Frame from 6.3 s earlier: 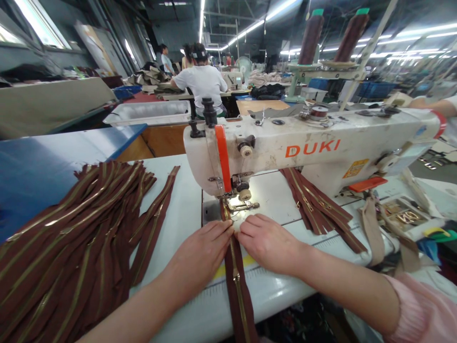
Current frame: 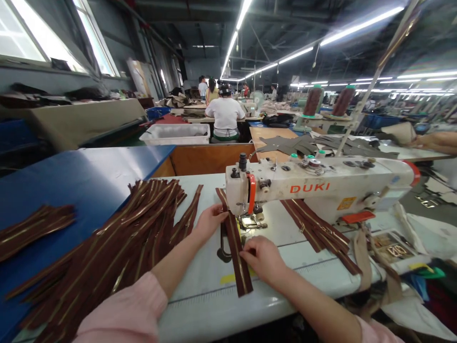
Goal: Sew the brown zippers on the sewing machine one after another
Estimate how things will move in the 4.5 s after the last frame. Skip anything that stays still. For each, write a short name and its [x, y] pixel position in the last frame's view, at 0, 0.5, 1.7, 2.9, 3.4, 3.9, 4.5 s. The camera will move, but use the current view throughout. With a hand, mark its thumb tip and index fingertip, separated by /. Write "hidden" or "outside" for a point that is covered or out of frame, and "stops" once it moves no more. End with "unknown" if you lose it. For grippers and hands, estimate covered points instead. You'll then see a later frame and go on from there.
brown zipper with gold teeth: [233, 238] [239, 245] [240, 243] [239, 240] [239, 235] stops
left hand: [233, 212]/[233, 211] [238, 244]/[241, 231] [240, 245]/[243, 233] [239, 244]/[242, 235] [239, 238]/[243, 230] [241, 239]/[244, 232] [244, 242]/[246, 233]
right hand: [243, 255]/[244, 263] [245, 249]/[247, 255] [247, 246]/[242, 250] [250, 241]/[247, 245] [243, 219]/[240, 221] [240, 220]/[238, 216] [245, 220]/[242, 220]

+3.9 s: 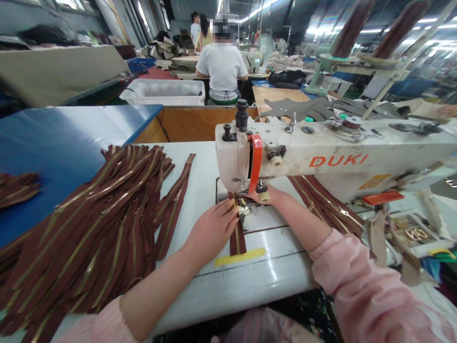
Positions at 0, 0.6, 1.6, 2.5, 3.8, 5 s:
left hand: [237, 217]/[241, 208] [241, 220]/[244, 210] [241, 224]/[243, 211] [242, 221]/[244, 211] [243, 229]/[243, 215] [237, 265]/[248, 255]

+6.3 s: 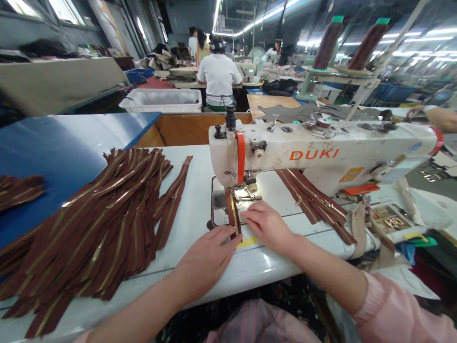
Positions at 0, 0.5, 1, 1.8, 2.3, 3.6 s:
brown zipper with gold teeth: [233, 208] [232, 208] [232, 206] [230, 198] [230, 194] [230, 192]
left hand: [231, 249]/[243, 240] [233, 249]/[242, 241] [235, 249]/[244, 239] [235, 228]/[241, 220] [235, 224]/[241, 214] [230, 206]/[235, 203]
right hand: [245, 222]/[241, 225] [239, 219]/[238, 221] [239, 220]/[241, 223] [238, 211]/[239, 214] [239, 210]/[239, 213] [240, 207]/[239, 211]

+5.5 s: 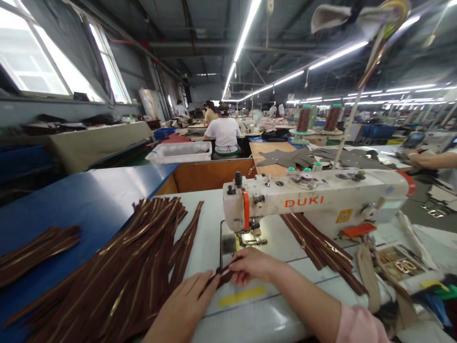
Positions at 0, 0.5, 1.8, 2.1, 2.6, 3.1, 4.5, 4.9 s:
brown zipper with gold teeth: [175, 303] [164, 326] [165, 333] outside [231, 328] [242, 321] [248, 317] [249, 316]
left hand: [195, 305]/[224, 283] [232, 275]/[238, 278] [228, 282]/[239, 278] [235, 275]/[242, 281] [233, 282]/[245, 275] [232, 276]/[245, 266] [237, 263]/[247, 254] [237, 261]/[246, 253]
right hand: [224, 270]/[230, 275] [249, 264]/[241, 262] [246, 261]/[247, 265] [244, 259]/[245, 262] [244, 257]/[244, 261] [251, 257]/[247, 259] [249, 265]/[248, 265] [248, 263]/[249, 265]

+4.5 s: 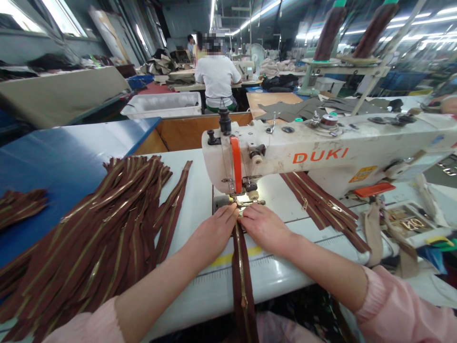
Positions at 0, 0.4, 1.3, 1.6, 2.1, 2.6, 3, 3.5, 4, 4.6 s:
brown zipper with gold teeth: [241, 272] [241, 271] [242, 268] [243, 269] [249, 280] [252, 282] [250, 286] [246, 277] stops
left hand: [229, 224]/[239, 214] [229, 222]/[238, 213] [233, 223]/[241, 216] [233, 223]/[241, 214] [246, 284]/[254, 268] [250, 278]/[255, 266] [251, 277]/[255, 270] [237, 250]/[246, 245] stops
right hand: [242, 226]/[241, 226] [241, 224]/[242, 225] [241, 222]/[241, 222] [242, 220]/[241, 220] [254, 250]/[248, 254] [251, 249]/[244, 251] [249, 254]/[245, 253] [251, 257]/[247, 256] [252, 254]/[248, 253] [252, 253]/[249, 251]

